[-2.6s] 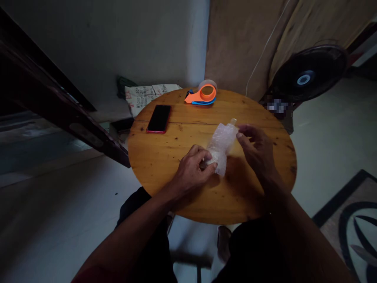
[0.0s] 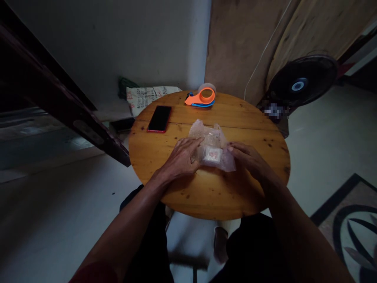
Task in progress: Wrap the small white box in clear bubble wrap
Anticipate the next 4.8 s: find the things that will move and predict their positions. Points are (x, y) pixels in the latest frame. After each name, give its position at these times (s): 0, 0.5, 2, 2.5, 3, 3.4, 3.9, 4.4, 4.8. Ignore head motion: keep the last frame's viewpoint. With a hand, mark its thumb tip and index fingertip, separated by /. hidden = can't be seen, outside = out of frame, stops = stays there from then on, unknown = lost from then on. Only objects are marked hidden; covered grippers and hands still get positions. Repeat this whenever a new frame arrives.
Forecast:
small white box: (213, 156) (212, 157) (264, 141) (257, 154) (257, 154) (257, 154) (257, 154) (215, 163) (222, 156)
clear bubble wrap sheet: (211, 146) (211, 147) (206, 154) (202, 147) (205, 155) (207, 154) (210, 156) (200, 148) (208, 157)
left hand: (194, 161)/(204, 139) (196, 158)/(203, 139) (215, 191)/(216, 156) (214, 185)/(217, 158) (209, 177)/(209, 154) (210, 183)/(211, 160) (205, 183)/(218, 167) (211, 181)/(223, 165) (202, 178)/(212, 162)
right hand: (230, 149)/(224, 152) (232, 159)/(232, 161) (262, 147)/(264, 139) (209, 178)/(201, 164) (223, 172)/(223, 154) (230, 167)/(226, 154) (251, 157)/(257, 141) (217, 176)/(213, 154) (221, 162)/(222, 156)

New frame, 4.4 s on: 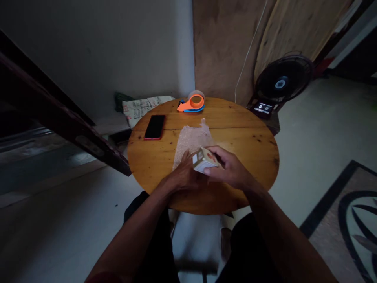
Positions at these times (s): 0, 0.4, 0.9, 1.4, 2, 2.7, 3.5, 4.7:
small white box: (204, 160) (213, 154) (202, 155) (202, 155) (201, 155) (202, 155) (200, 154) (200, 160)
clear bubble wrap sheet: (193, 149) (201, 157) (196, 153) (198, 154) (198, 155) (197, 151) stops
left hand: (205, 178)/(215, 162) (197, 176)/(205, 161) (193, 172)/(197, 151) (193, 172)/(196, 148) (193, 171)/(197, 149) (197, 162)/(204, 145) (203, 173)/(203, 157) (195, 158)/(193, 158)
right hand: (207, 171)/(203, 152) (212, 159)/(213, 154) (206, 163)/(204, 146) (207, 163)/(203, 148) (210, 163)/(211, 150) (213, 179)/(214, 184) (215, 168)/(214, 172) (212, 153)/(211, 157)

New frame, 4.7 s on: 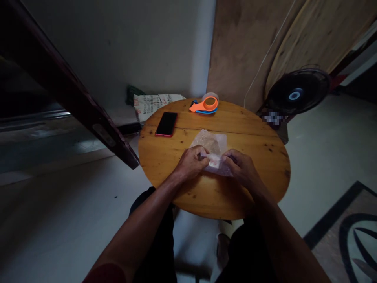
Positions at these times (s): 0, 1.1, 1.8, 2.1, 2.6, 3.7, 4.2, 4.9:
small white box: (213, 163) (215, 164) (213, 164) (210, 164) (203, 161) (204, 161) (207, 161) hidden
left hand: (208, 160)/(205, 160) (210, 159)/(208, 161) (209, 158)/(210, 156) (208, 157)/(207, 154) (192, 158)/(192, 151) (189, 159)/(188, 161) (198, 153)/(196, 156) (212, 156)/(209, 158)
right hand: (225, 157)/(224, 161) (227, 164)/(224, 164) (227, 165)/(220, 158) (216, 167)/(211, 163) (214, 166)/(208, 161) (216, 167)/(206, 162) (216, 167)/(207, 164) (213, 165)/(213, 159)

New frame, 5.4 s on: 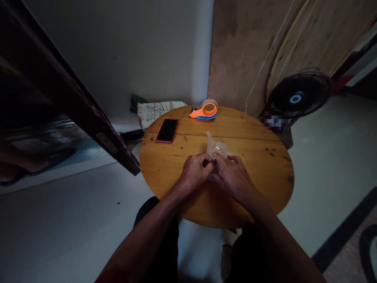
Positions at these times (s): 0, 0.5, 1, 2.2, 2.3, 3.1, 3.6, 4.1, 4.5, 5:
clear bubble wrap sheet: (216, 153) (218, 155) (218, 156) (223, 167) (223, 167) (224, 167) (218, 162) (216, 162) stops
right hand: (211, 170)/(211, 160) (217, 174)/(212, 157) (219, 175)/(217, 160) (225, 153)/(226, 155) (226, 154)/(226, 155) (234, 173)/(239, 166) (232, 170)/(235, 158) (231, 172)/(232, 159) (223, 167)/(225, 154) (224, 173)/(221, 161)

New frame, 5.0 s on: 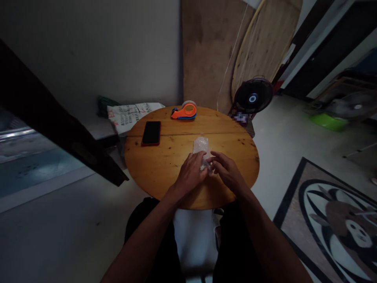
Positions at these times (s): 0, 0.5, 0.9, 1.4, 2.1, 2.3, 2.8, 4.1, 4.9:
clear bubble wrap sheet: (203, 153) (200, 152) (200, 151) (202, 154) (202, 153) (203, 153) (203, 151) (206, 163) (203, 169)
left hand: (205, 167)/(207, 155) (199, 166)/(203, 156) (203, 164)/(203, 166) (204, 164)/(206, 161) (205, 165)/(209, 162) (205, 165)/(209, 162) (205, 165)/(208, 160) (205, 165)/(203, 160) (195, 174)/(205, 160)
right hand: (213, 162)/(208, 152) (208, 166)/(201, 152) (213, 165)/(202, 149) (203, 154)/(199, 155) (201, 144)/(204, 141) (201, 144)/(205, 146) (203, 142)/(205, 144) (211, 166)/(209, 165) (210, 179)/(204, 174)

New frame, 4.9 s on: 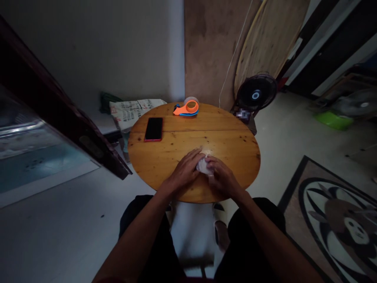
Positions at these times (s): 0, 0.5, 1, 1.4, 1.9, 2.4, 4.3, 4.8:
left hand: (197, 170)/(207, 157) (206, 164)/(207, 163) (211, 163)/(211, 155) (210, 163)/(211, 155) (209, 158)/(209, 159) (204, 156)/(206, 161) (206, 165)/(207, 159) (205, 165)/(207, 160)
right hand: (211, 175)/(206, 170) (212, 171)/(209, 157) (213, 165)/(210, 151) (215, 153)/(212, 150) (212, 159)/(206, 160) (210, 169)/(206, 160) (341, 217)/(356, 199) (223, 262)/(215, 255)

